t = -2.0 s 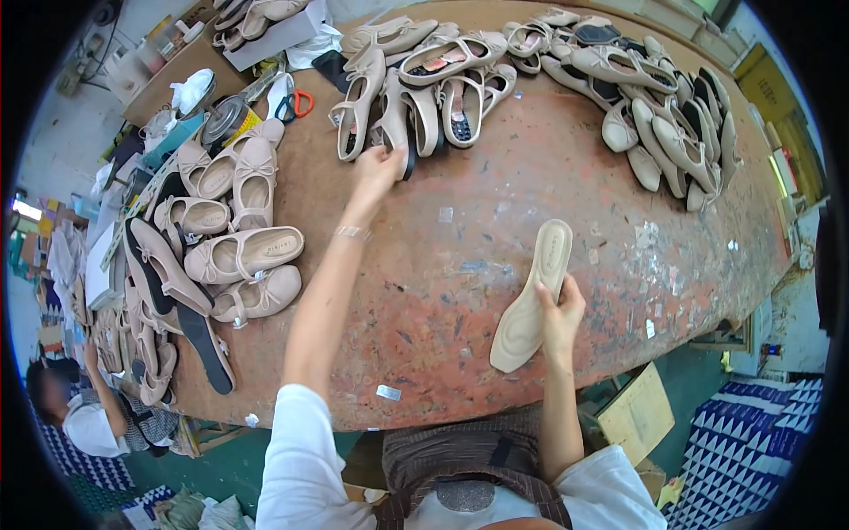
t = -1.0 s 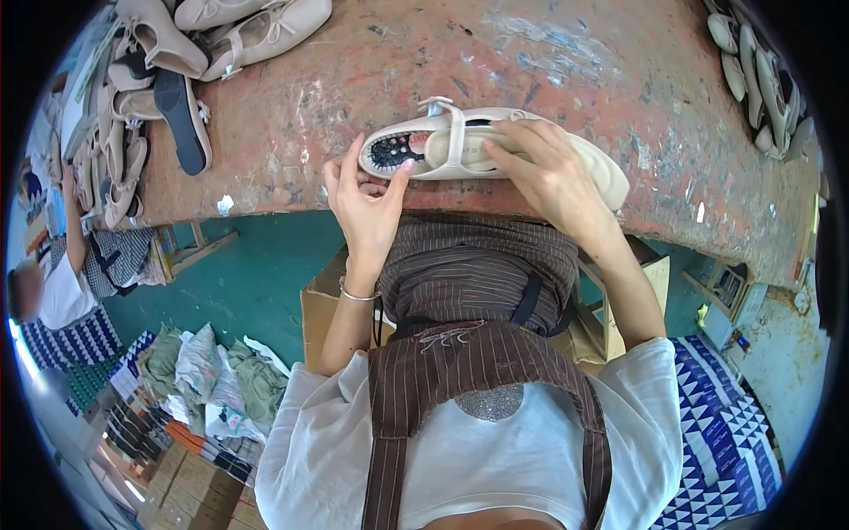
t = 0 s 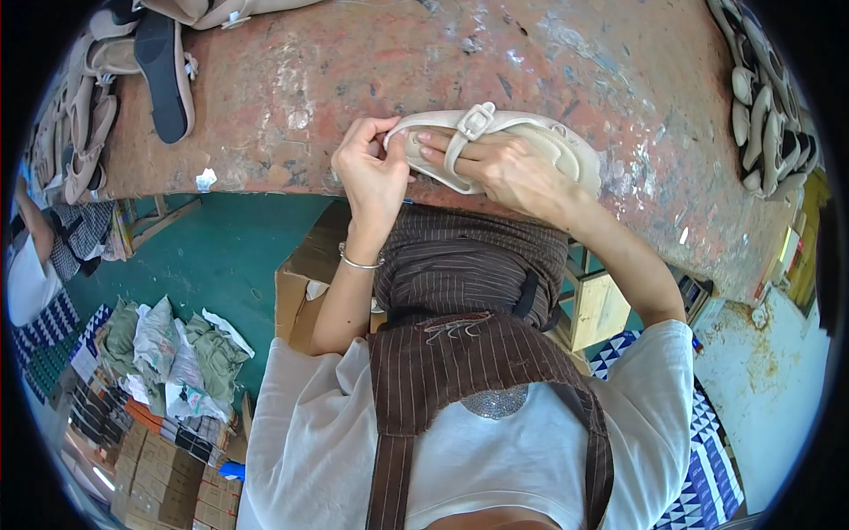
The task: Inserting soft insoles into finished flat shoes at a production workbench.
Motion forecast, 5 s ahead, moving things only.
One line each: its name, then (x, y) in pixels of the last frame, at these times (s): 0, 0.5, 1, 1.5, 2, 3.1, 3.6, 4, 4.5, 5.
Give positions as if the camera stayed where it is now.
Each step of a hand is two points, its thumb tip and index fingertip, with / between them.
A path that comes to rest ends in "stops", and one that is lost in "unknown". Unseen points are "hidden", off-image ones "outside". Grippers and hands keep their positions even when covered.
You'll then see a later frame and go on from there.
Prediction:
beige flat shoe: (484, 150) (519, 125) (527, 107) (528, 82) (511, 75) hidden hidden hidden hidden hidden
beige soft insole: (497, 154) (526, 127) hidden hidden hidden hidden hidden hidden hidden hidden
cardboard box of insoles: (305, 285) (305, 285) (305, 285) (305, 285) (305, 285) (305, 285) (417, 357) (423, 369) (466, 438) (463, 437)
left hand: (399, 133)/(400, 125) (450, 175)/(438, 179) (508, 214)/(519, 182) (503, 199)/(512, 167) (493, 185)/(504, 155) unknown
right hand: (475, 181)/(438, 152) (585, 97)/(607, 65) (520, 120)/(529, 91) (492, 121)/(509, 91) (481, 69)/(497, 48) (512, 333)/(533, 338) (370, 244)/(378, 246) (354, 292)/(350, 293) (371, 375)/(359, 374) (447, 271)/(430, 299)

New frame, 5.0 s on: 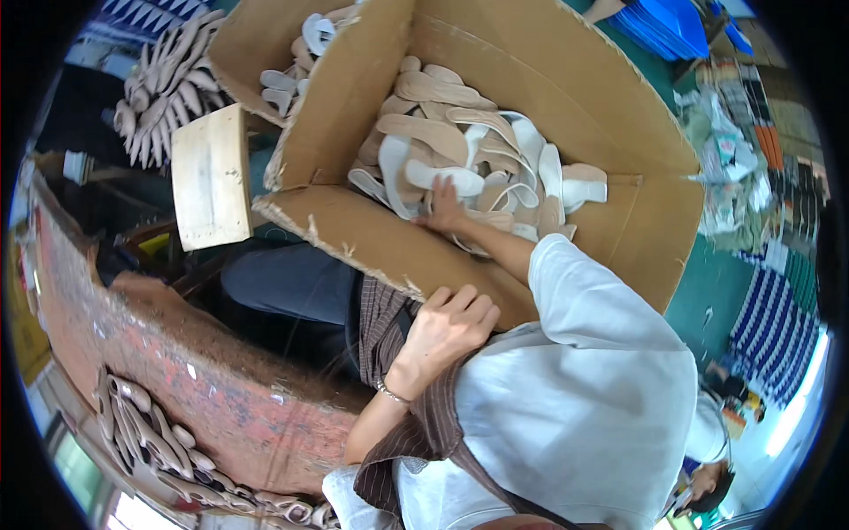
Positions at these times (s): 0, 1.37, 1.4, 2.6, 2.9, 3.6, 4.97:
cardboard box of insoles: (484, 166) (443, 157) (443, 157) (389, 242) stops
bunch of beige and white insoles: (464, 152) (460, 165) (463, 162) (490, 132) (483, 118) (492, 106) (533, 145)
left hand: (480, 322)/(477, 323) (488, 296)/(487, 288) (488, 293)/(487, 285) (294, 396)/(284, 385) (308, 409)/(298, 404) (309, 404)/(297, 403) (441, 211)/(381, 121)
right hand: (412, 223)/(438, 175) (458, 161)/(447, 151) (462, 158)/(450, 148) (521, 119)/(531, 102) (503, 100)/(513, 75) (506, 84)/(530, 69) (588, 136)/(586, 102)

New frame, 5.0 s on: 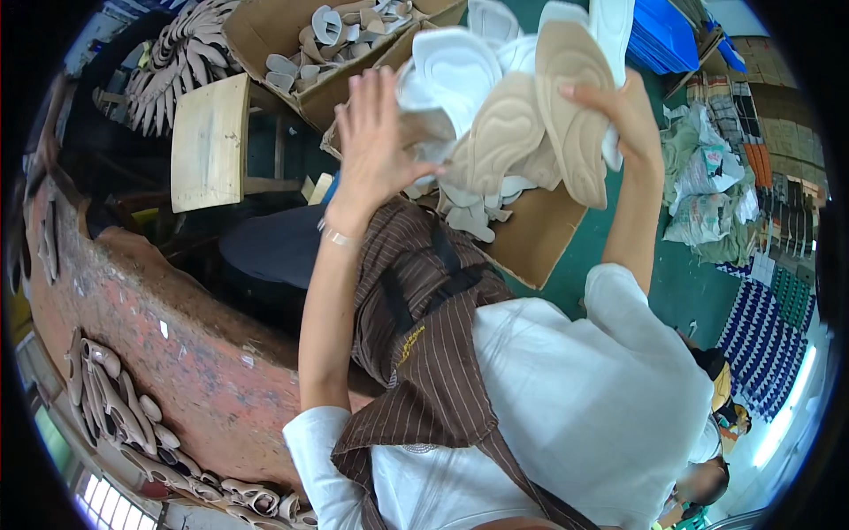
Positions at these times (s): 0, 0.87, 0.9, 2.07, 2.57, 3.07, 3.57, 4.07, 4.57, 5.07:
bunch of beige and white insoles: (517, 106) (630, 94) (622, 82) (176, 400) (184, 426) (184, 426) (184, 426) (186, 407) (180, 387) (179, 406)
beige flat shoe: hidden hidden hidden (265, 529) (265, 529) (267, 499) (323, 473) (307, 484) (293, 498) (290, 515)
beige flat shoe: hidden hidden hidden (267, 501) (267, 501) (262, 458) (301, 422) (275, 420) (260, 427) (285, 451)
beige flat shoe: hidden hidden hidden (292, 509) (292, 509) (299, 476) (352, 471) (314, 458) (332, 489) (329, 506)
beige flat shoe: hidden hidden hidden (319, 509) (330, 493) (347, 489) (419, 459) (405, 469) stops
pile of beige flat shoes: hidden hidden hidden outside (281, 527) (277, 510) (314, 501) (342, 524) stops
left hand: (429, 171)/(381, 76) (437, 148)/(423, 130) (438, 150)/(424, 132) (321, 509)/(331, 520) outside/(287, 525) (282, 520)/(281, 513) (346, 516)/(353, 511) (376, 430)/(374, 448) (272, 442)/(332, 468) (286, 474)/(334, 500)
right hand: (566, 90)/(564, 67) (697, 80)/(688, 61) (697, 74)/(685, 56) (135, 377)/(114, 361) (223, 481)/(225, 466) (252, 492)/(251, 487) (284, 485)/(284, 490) (194, 411)/(201, 440) (175, 400)/(178, 417) (136, 448)/(131, 444)

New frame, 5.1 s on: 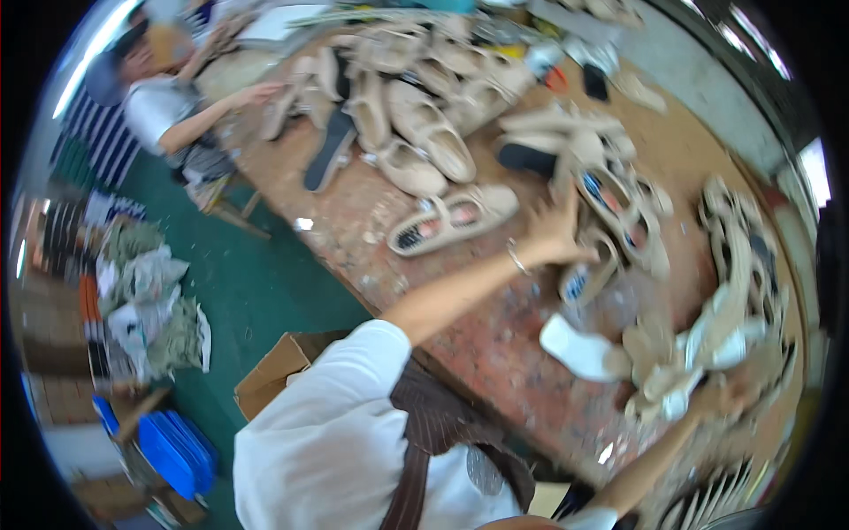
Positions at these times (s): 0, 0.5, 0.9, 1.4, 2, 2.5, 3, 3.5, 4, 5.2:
bunch of beige and white insoles: (670, 355) (641, 347) (646, 362) (637, 372) stops
beige flat shoe: (624, 219) (638, 248) (638, 248) (625, 253) (461, 343) (457, 337) (459, 342) (486, 329) (494, 320) (467, 271)
beige soft insole: hidden (689, 366) (675, 461) (573, 407) (473, 368) (463, 349) (465, 349) (491, 334) (488, 320) hidden
left hand: (597, 259)/(563, 180) (627, 385)/(659, 350) (632, 344)/(642, 328) (560, 243)/(557, 229) (417, 324)/(418, 292) (429, 313)/(427, 295) (427, 296)/(426, 297) (445, 375)/(439, 364) (447, 389)/(466, 367) (411, 314)/(417, 306)
right hand: (738, 365)/(740, 368) (682, 379)/(690, 370) (710, 459)/(703, 443) (612, 396)/(586, 369) (459, 367)/(459, 351) (445, 343)/(446, 329) (445, 355)/(443, 335) (510, 329)/(529, 320) (482, 332)/(496, 310) (559, 389)/(562, 371)

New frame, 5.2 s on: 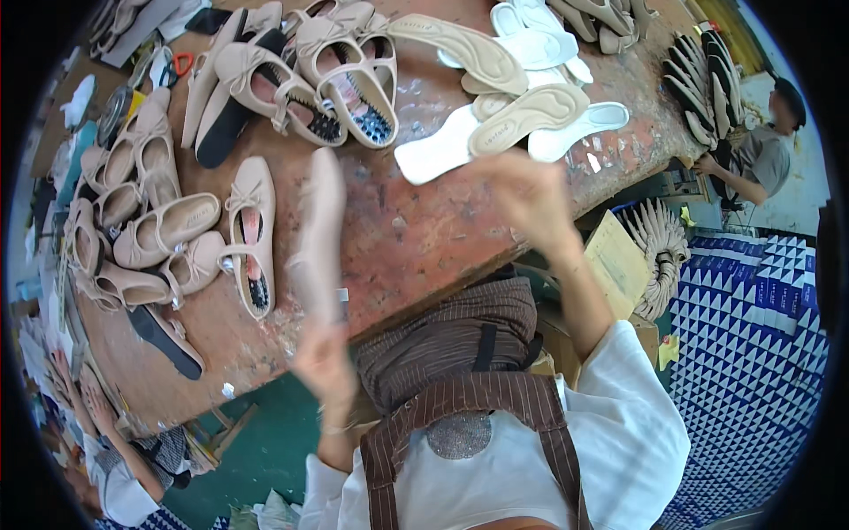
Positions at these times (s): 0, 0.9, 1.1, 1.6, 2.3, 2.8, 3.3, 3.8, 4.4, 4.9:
beige flat shoe: (318, 238) (160, 286) stops
beige flat shoe: (348, 79) (348, 79) (348, 79) (348, 79) (382, 239) (371, 276) (378, 278) (382, 273) (373, 220) (383, 215)
beige soft insole: (528, 118) (588, 108) (589, 87) (644, 156) (536, 196) (395, 277) (380, 282) (379, 281) (397, 265) (373, 213)
left hand: (334, 326)/(329, 315) (570, 155)/(548, 112) (575, 147)/(557, 95) (488, 79)/(450, 48) (349, 295)/(334, 237) (336, 310)/(305, 301) (326, 301)/(317, 301) (310, 300)/(313, 303) (443, 314)/(421, 284) (435, 307)/(417, 282)
right hand: (489, 192)/(467, 180) (608, 91)/(575, 85) (605, 73)/(568, 68) (680, 123)/(664, 113) (550, 217)/(517, 198) (392, 289)/(379, 288) (366, 299)/(353, 294) (389, 297)/(376, 287) (413, 283)/(392, 266) (378, 241)/(360, 219)

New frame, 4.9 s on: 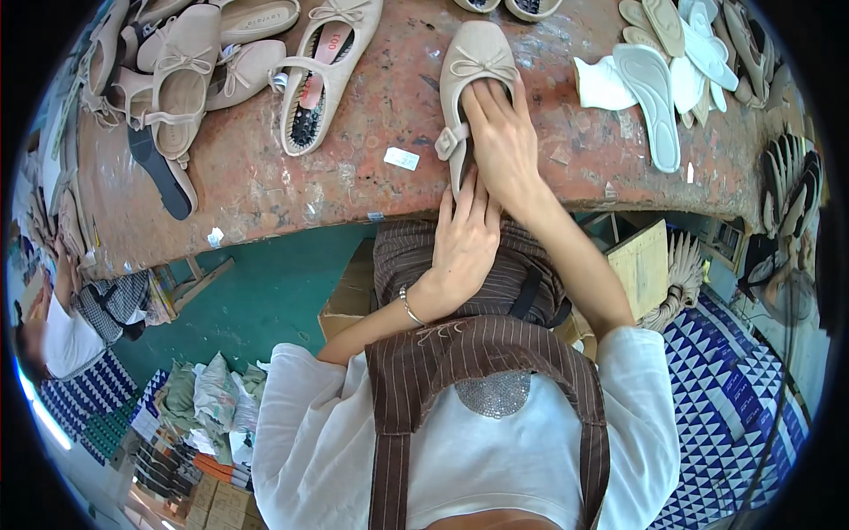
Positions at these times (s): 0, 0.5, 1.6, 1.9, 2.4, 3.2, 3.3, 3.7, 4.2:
beige flat shoe: (478, 103) (474, 102) (99, 68) (99, 68) (99, 68) hidden hidden hidden hidden
beige flat shoe: outside outside outside (470, 140) (437, 153) stops
beige soft insole: (653, 106) (653, 106) (728, 144) (638, 210) (544, 152) (456, 153) stops
left hand: (493, 221)/(490, 187) (487, 224)/(487, 196) outside (380, 136)/(397, 90) (378, 177)/(346, 158) (385, 161)/(359, 152) (386, 162)/(361, 154) (385, 158)/(362, 151) (360, 151)/(360, 152)
right hand: (476, 124)/(467, 91) (466, 111)/(465, 84) (724, 162)/(747, 127) (662, 178)/(644, 196) (539, 171)/(526, 134) (433, 165)/(421, 157) (438, 164)/(419, 158) (442, 163)/(416, 152) (439, 178)/(416, 161)

